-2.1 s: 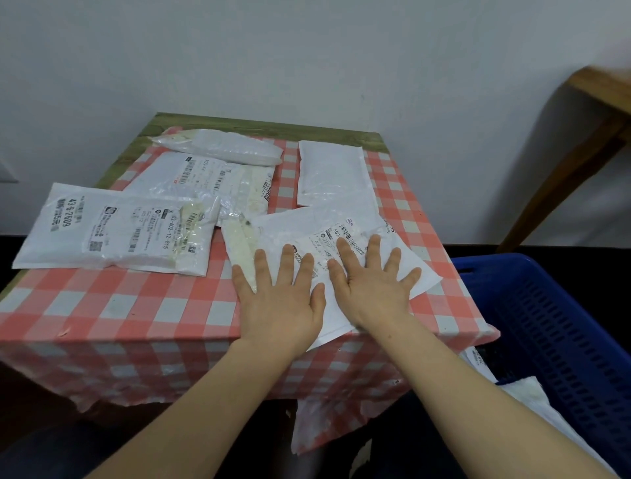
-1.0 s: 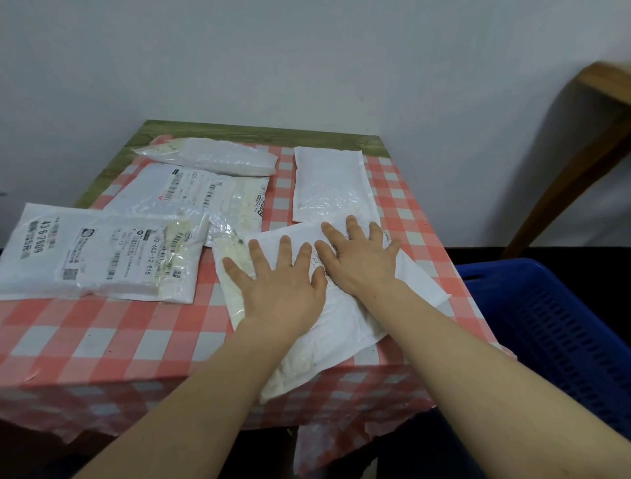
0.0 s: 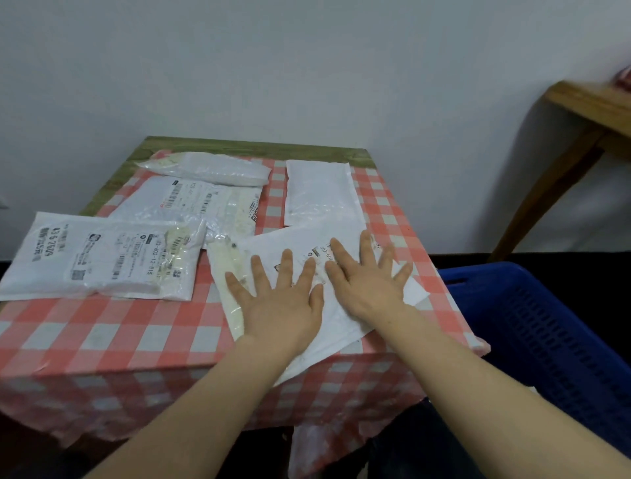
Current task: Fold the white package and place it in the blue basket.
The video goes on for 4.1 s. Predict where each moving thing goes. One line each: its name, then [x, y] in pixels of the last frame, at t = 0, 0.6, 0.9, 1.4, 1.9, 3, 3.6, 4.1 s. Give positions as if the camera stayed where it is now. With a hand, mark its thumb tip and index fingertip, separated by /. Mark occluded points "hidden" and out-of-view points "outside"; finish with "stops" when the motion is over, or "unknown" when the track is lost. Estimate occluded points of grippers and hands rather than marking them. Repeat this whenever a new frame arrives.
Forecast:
large white mailer package: [315, 286] [315, 290] [312, 292] [313, 291] [311, 283] [313, 286] [397, 271] [582, 318]
left hand: [319, 280]/[311, 249] [320, 282]/[310, 253] [301, 257]/[277, 232] [296, 259]/[278, 237] [298, 313]/[293, 267] [294, 297]/[278, 257] [357, 257]/[352, 211] [588, 349]/[568, 293]
right hand: [330, 259]/[334, 234] [330, 262]/[335, 239] [305, 242]/[311, 220] [307, 242]/[312, 221] [309, 292]/[313, 262] [365, 244]/[378, 229] [454, 230]/[459, 241] outside

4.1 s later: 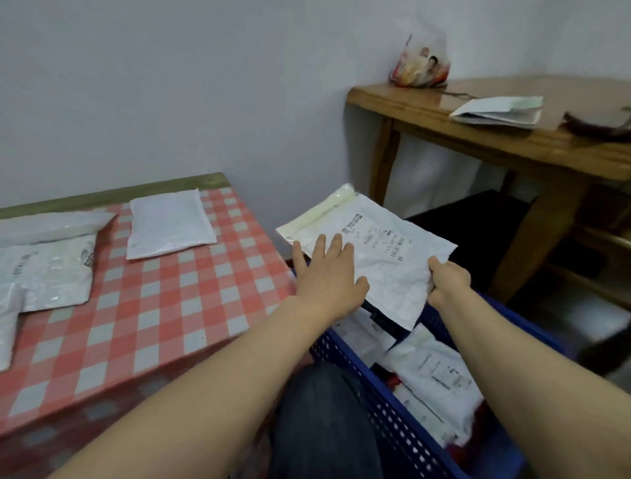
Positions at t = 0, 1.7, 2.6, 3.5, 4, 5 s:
large white mailer package: [373, 253] [357, 309] hidden hidden hidden hidden
small glossy white package: [47, 227] [47, 227] [47, 227] [54, 217] [103, 229] [177, 301]
left hand: [362, 272]/[348, 238] [355, 296]/[347, 285] [229, 243]/[229, 231] [25, 293]/outside outside [143, 317]/[138, 295]
right hand: [424, 261]/[419, 262] [367, 328]/[368, 324] [261, 237]/[252, 238] [78, 203]/[71, 210] [145, 205]/[134, 196] [162, 306]/[152, 278]

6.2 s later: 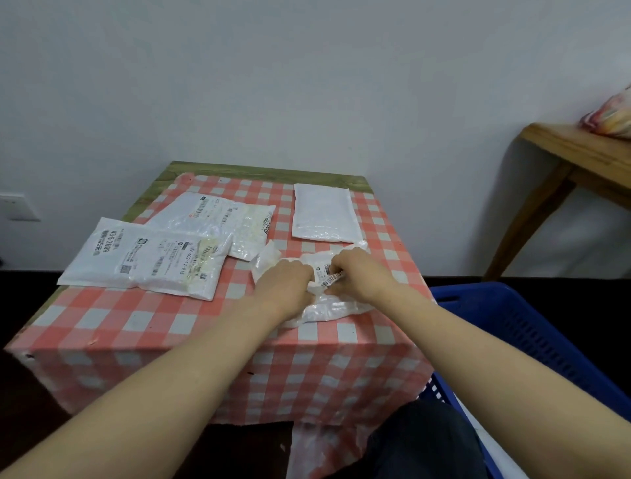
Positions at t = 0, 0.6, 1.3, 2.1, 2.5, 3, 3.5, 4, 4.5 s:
small glossy white package: [315, 283] [319, 291] [318, 269] [324, 276] [321, 275] [326, 287] [327, 283] [317, 282] [317, 286]
left hand: [314, 288]/[308, 275] [313, 291]/[311, 263] [313, 260]/[318, 230] [312, 260]/[322, 247] [300, 292]/[306, 277] [314, 278]/[315, 268] [313, 282]/[324, 258] [304, 291]/[308, 275] [304, 306]/[308, 281]
right hand: [325, 286]/[331, 272] [335, 279]/[328, 263] [327, 263]/[329, 238] [345, 251]/[363, 240] [335, 292]/[345, 273] [343, 268]/[349, 279] [344, 284]/[344, 265] [327, 289]/[328, 271] [330, 301]/[332, 282]

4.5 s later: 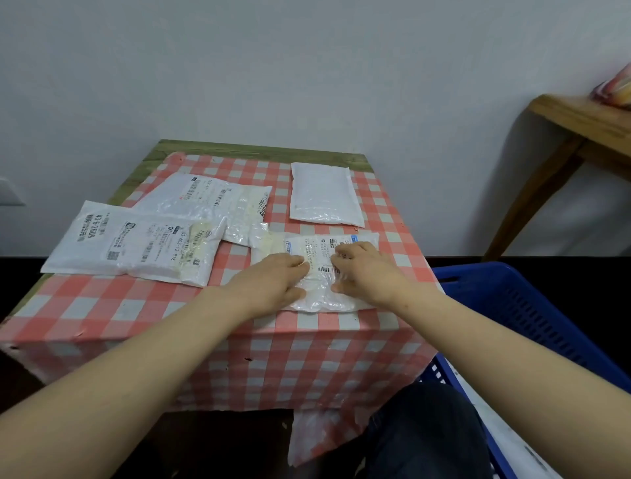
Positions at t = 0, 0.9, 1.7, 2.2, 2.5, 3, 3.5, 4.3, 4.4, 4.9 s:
left hand: [304, 291]/[308, 264] [314, 249]/[310, 225] [313, 253]/[308, 231] [321, 286]/[313, 255] [317, 274]/[312, 258] [316, 267]/[312, 252] [322, 267]/[318, 217] [329, 244]/[327, 215] [323, 246]/[328, 203] [316, 278]/[319, 259]
right hand: [330, 285]/[333, 265] [328, 247]/[326, 228] [323, 252]/[326, 235] [317, 284]/[325, 250] [315, 279]/[325, 272] [342, 256]/[336, 242] [343, 256]/[336, 229] [348, 255]/[353, 232] [348, 250]/[355, 219] [343, 289]/[354, 280]

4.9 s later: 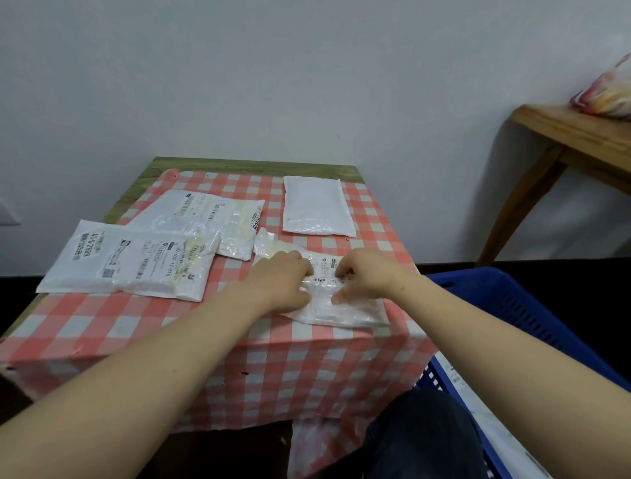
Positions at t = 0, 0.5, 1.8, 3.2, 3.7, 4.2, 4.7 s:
left hand: [308, 289]/[311, 270] [316, 290]/[301, 289] [315, 266]/[309, 245] [304, 266]/[297, 247] [305, 266]/[297, 247] [320, 263]/[314, 246] [319, 262]/[313, 250]
right hand: [335, 298]/[345, 289] [332, 278]/[333, 273] [325, 260]/[319, 244] [314, 280]/[318, 255] [315, 278]/[318, 256] [330, 257]/[328, 252] [330, 253]/[331, 260]

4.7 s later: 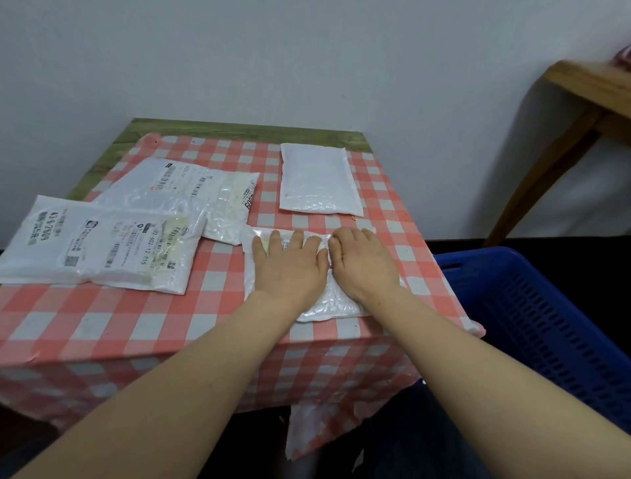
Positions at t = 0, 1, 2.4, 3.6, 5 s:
left hand: [321, 247]/[314, 231] [322, 247]/[316, 232] [309, 295]/[310, 266] [318, 264]/[324, 226] [317, 253]/[312, 227]
right hand: [335, 237]/[335, 242] [332, 237]/[334, 241] [325, 295]/[327, 261] [334, 260]/[348, 217] [331, 246]/[329, 228]

